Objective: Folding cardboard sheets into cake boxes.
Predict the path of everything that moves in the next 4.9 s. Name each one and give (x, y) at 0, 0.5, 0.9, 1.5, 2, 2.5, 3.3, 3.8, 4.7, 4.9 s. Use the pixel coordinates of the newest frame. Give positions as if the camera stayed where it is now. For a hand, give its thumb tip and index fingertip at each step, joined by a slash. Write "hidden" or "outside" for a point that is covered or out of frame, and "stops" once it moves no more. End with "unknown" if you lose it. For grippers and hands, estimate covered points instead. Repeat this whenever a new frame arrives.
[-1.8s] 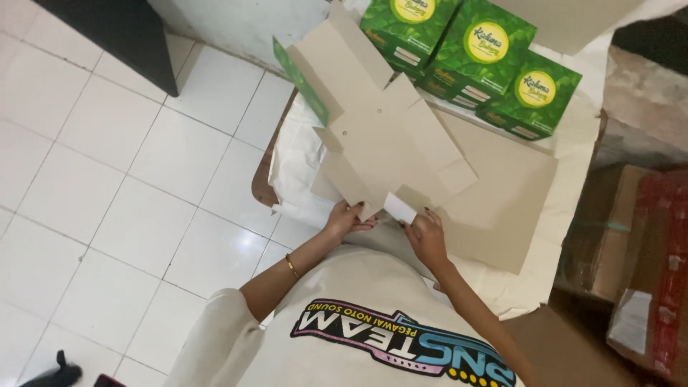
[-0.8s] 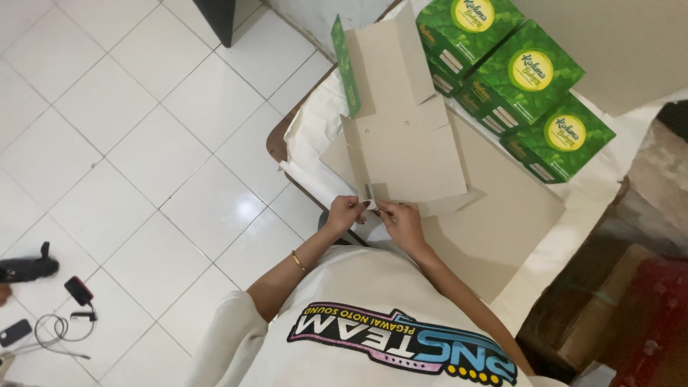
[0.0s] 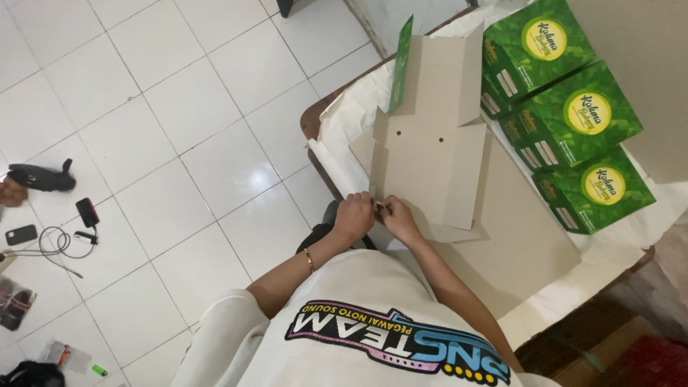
green cardboard cake box: (428, 138) (430, 135) (430, 135) (389, 119) (392, 117) (396, 117) (396, 138) (418, 149) (408, 190) (410, 187)
left hand: (369, 205)/(365, 204) (371, 202)/(368, 202) (370, 200)/(365, 202) (375, 195)/(372, 193) (376, 201)/(388, 179) (384, 203)/(393, 180) (390, 219)/(386, 220) (440, 163)/(436, 156) (418, 218)/(431, 196) (423, 218)/(431, 197)
right hand: (384, 208)/(384, 205) (380, 205)/(378, 203) (451, 207)/(466, 211) (405, 196)/(398, 201) (395, 190)/(390, 191) (401, 190)/(397, 196) (413, 188)/(422, 182) (430, 200)/(445, 182) (439, 216)/(438, 215) (440, 216)/(439, 215)

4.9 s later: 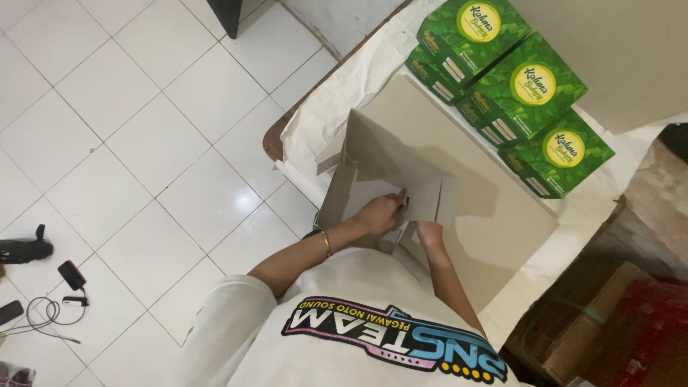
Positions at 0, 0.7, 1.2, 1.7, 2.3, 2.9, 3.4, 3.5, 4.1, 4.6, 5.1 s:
green cardboard cake box: (382, 183) (386, 184) (390, 179) (402, 174) (440, 162) (429, 197) (459, 232) (462, 241) (467, 238) (459, 231) (440, 241)
left hand: (399, 211)/(402, 189) (398, 211)/(403, 186) (392, 209)/(407, 191) (332, 174)/(303, 138) (340, 202)/(345, 168) (359, 171)/(356, 170) (396, 194)/(393, 201) (404, 193)/(396, 200) (413, 197)/(409, 184) (408, 196)/(407, 186) (405, 200)/(408, 197)
right hand: (416, 205)/(416, 204) (414, 193)/(410, 195) (409, 198)/(407, 197) (396, 238)/(399, 236) (386, 152)/(386, 169) (370, 183)/(376, 190) (399, 209)/(403, 208) (399, 211)/(406, 207) (417, 197)/(416, 195) (411, 200)/(412, 191) (412, 196)/(405, 201)

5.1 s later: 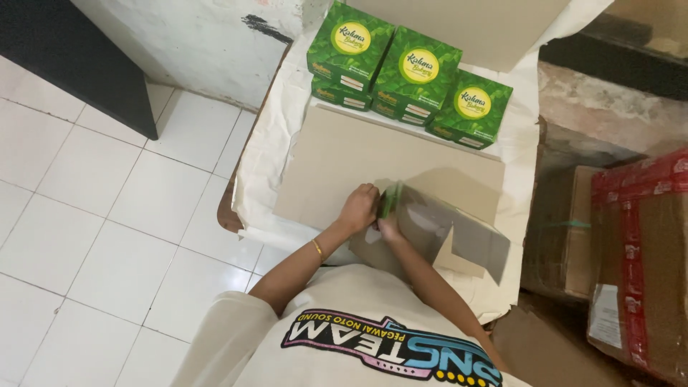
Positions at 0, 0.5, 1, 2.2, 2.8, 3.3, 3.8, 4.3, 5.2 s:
green cardboard cake box: (421, 224) (434, 211) (426, 205) (435, 209) (440, 210) (440, 210) (433, 204) (399, 183) (383, 180)
left hand: (374, 204)/(375, 200) (405, 217)/(391, 157) (379, 199)/(377, 162) (391, 199)/(389, 193) (400, 199)/(400, 188) (404, 197)/(404, 190) (400, 199)/(397, 195) (358, 152)/(354, 136) (372, 181)/(377, 173)
right hand: (380, 197)/(376, 204) (414, 201)/(412, 195) (419, 195)/(415, 177) (400, 215)/(406, 212) (416, 214)/(427, 207) (421, 209)/(422, 203) (409, 190)/(409, 181) (433, 223)/(459, 210) (444, 199)/(444, 187)

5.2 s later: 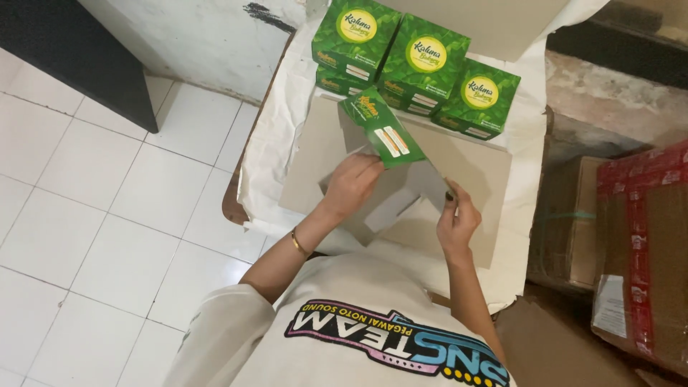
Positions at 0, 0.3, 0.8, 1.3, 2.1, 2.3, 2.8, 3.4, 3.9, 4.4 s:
green cardboard cake box: (389, 172) (393, 171) (395, 185) (378, 194) (399, 185) (400, 181) (381, 213) (381, 211) (403, 193) (521, 103)
left hand: (378, 172)/(383, 164) (393, 189)/(400, 179) (416, 205)/(421, 190) (416, 211)/(421, 189) (364, 227)/(352, 224) (361, 203)/(339, 149) (320, 201)/(351, 180) (342, 239)/(335, 221) (357, 226)/(331, 190) (317, 180)/(292, 162)
right hand: (451, 192)/(451, 180) (456, 194)/(459, 188) (439, 207)/(442, 201) (446, 209)/(441, 200) (440, 190)/(461, 179) (425, 203)/(433, 193) (431, 223)/(417, 196) (413, 253)/(411, 237) (432, 239)/(446, 219) (536, 146)/(538, 142)

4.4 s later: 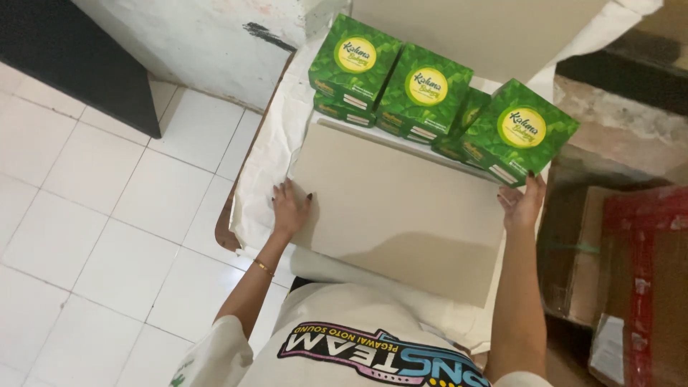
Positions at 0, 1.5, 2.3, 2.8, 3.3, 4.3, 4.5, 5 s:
green cardboard cake box: (518, 132) (498, 123) stops
cardboard sheet with green printed side: (396, 210) (394, 203) (402, 203) (393, 211) (399, 218) (397, 225) (400, 227) (396, 231)
left hand: (310, 199)/(285, 179) (314, 198)/(312, 159) (327, 186)/(325, 162) (310, 183)/(312, 172) (337, 185)/(333, 178) (351, 215)/(338, 169) (356, 217)/(343, 169) (359, 215)/(342, 169)
right hand: (532, 176)/(535, 171) (420, 218)/(446, 197) (418, 218)/(444, 197) (416, 219)/(443, 198) (416, 221)/(443, 198) (361, 197)/(350, 193) (359, 197)/(351, 191) (364, 198)/(355, 191)

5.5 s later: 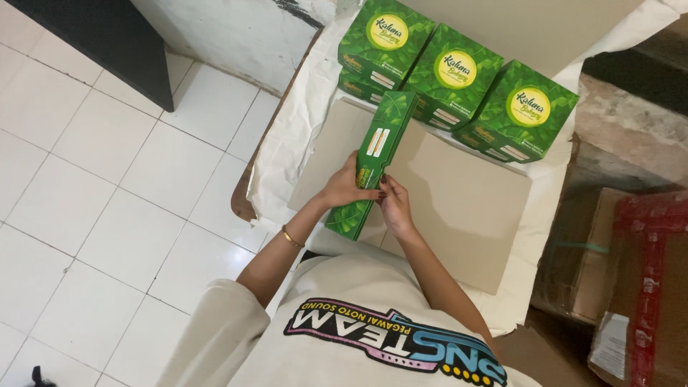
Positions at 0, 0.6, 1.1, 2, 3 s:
cardboard sheet with green printed side: (428, 199) (426, 199) (427, 204) (444, 208) (441, 211)
left hand: (380, 196)/(363, 149) (319, 153)/(310, 130) (355, 173)/(354, 168) (432, 220)/(439, 183) (430, 216)/(421, 178)
right hand: (384, 180)/(373, 175) (375, 184)/(369, 179) (370, 199)/(389, 174) (440, 181)/(442, 167) (459, 201)/(461, 197)

